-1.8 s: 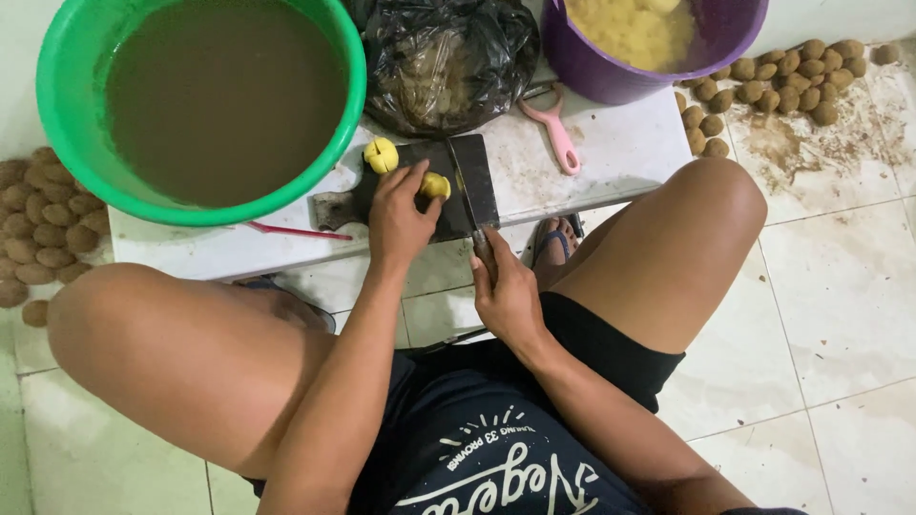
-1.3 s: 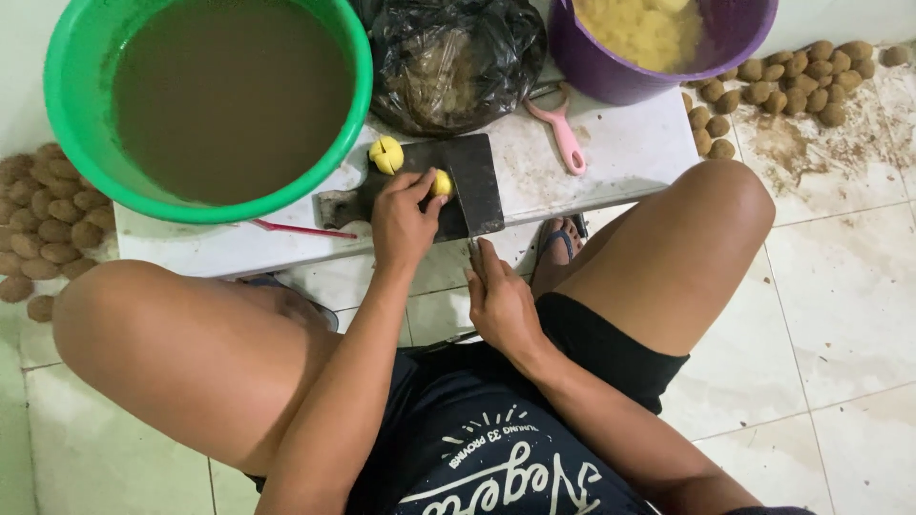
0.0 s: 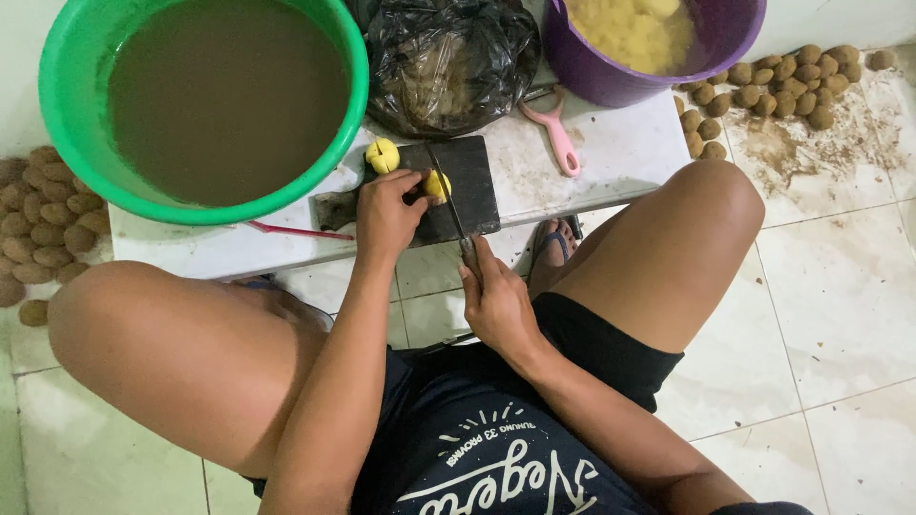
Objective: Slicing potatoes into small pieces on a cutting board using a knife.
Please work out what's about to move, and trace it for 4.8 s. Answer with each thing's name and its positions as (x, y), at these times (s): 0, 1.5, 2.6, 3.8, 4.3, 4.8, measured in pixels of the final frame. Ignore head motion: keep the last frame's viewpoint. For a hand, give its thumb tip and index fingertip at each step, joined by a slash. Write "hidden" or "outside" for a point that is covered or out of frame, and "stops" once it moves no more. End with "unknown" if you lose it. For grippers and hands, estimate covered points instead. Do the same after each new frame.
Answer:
kitchen knife: (455, 217) (449, 220) (447, 220) (489, 188) (486, 188) (480, 190)
peeled potato chunk: (437, 186) (434, 186) (431, 184) (429, 149) stops
left hand: (426, 197)/(421, 170) (402, 192)/(437, 159) (425, 192)/(419, 169) (439, 159)/(435, 135) stops
right hand: (465, 267)/(476, 233) (457, 269)/(471, 242) (457, 270)/(465, 239) (496, 245)/(502, 217) (493, 248)/(499, 217) (492, 247)/(495, 221)

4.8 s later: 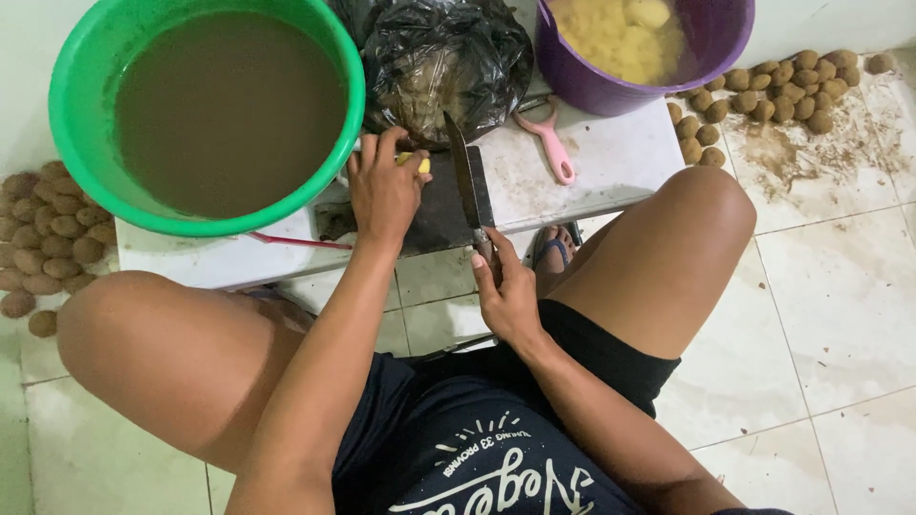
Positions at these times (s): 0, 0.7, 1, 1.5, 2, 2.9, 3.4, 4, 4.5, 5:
kitchen knife: (468, 200) (480, 196) (473, 215) (468, 238) (458, 235) (459, 242) (463, 252) (459, 241) (458, 237) (468, 247)
left hand: (431, 172)/(423, 153) (439, 214)/(427, 196) (430, 215)/(433, 207) (434, 213)/(431, 209) (426, 216)/(426, 210) stops
right hand: (480, 257)/(483, 230) (486, 253)/(493, 228) (482, 263)/(491, 233) (475, 281)/(486, 249) (473, 286)/(479, 251) (472, 289)/(477, 256) (480, 306)/(486, 274) (472, 287)/(478, 252) (468, 285)/(479, 250) (481, 298)/(489, 261)

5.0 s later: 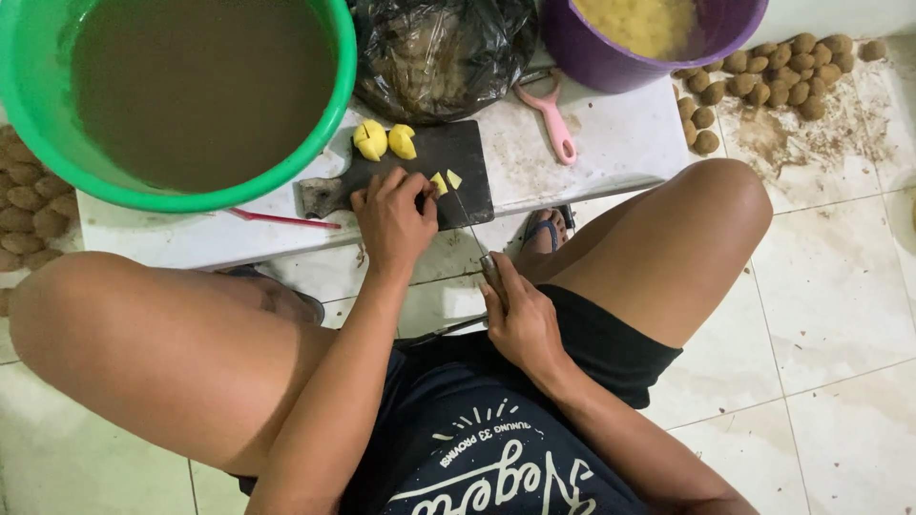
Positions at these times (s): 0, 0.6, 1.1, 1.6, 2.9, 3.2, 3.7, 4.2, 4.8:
right hand: (486, 286)/(494, 247) (479, 286)/(486, 250) (482, 293)/(490, 256) (474, 270)/(481, 233) (479, 290)/(487, 251) (481, 292)/(488, 256) (478, 277)/(483, 241) (487, 291)/(496, 257) (484, 294)/(490, 258)

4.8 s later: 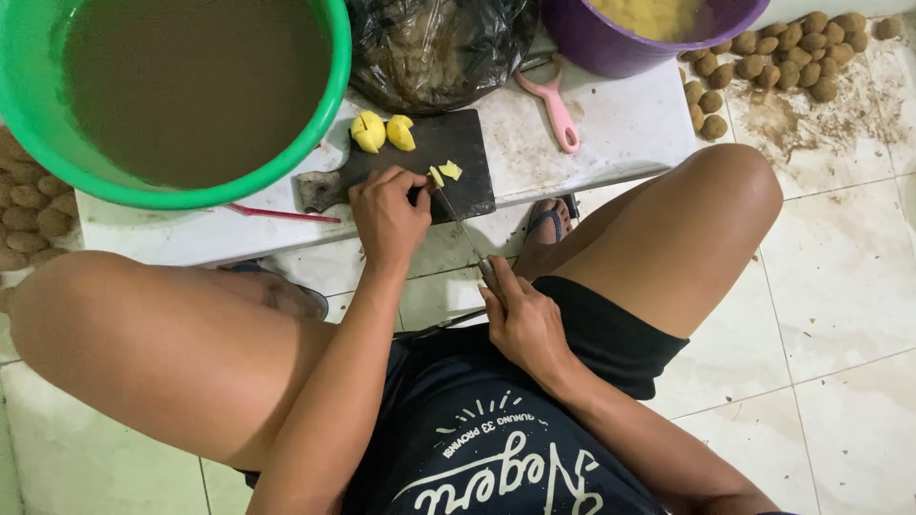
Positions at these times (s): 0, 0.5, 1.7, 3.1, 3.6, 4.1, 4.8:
kitchen knife: (467, 236) (466, 226) (467, 237) (489, 244) (482, 240) (473, 232) (478, 232)
left hand: (423, 191)/(427, 186) (426, 189)/(429, 185) (425, 192)/(425, 181) (428, 186)/(433, 171) (431, 187)/(427, 165) (427, 191)/(426, 180) (429, 182)/(431, 175)
right hand: (484, 290)/(490, 254) (484, 279)/(489, 243) (486, 290)/(491, 254) (509, 301)/(517, 270) (502, 295)/(507, 264) (494, 284)/(496, 252) (492, 284)/(500, 252)

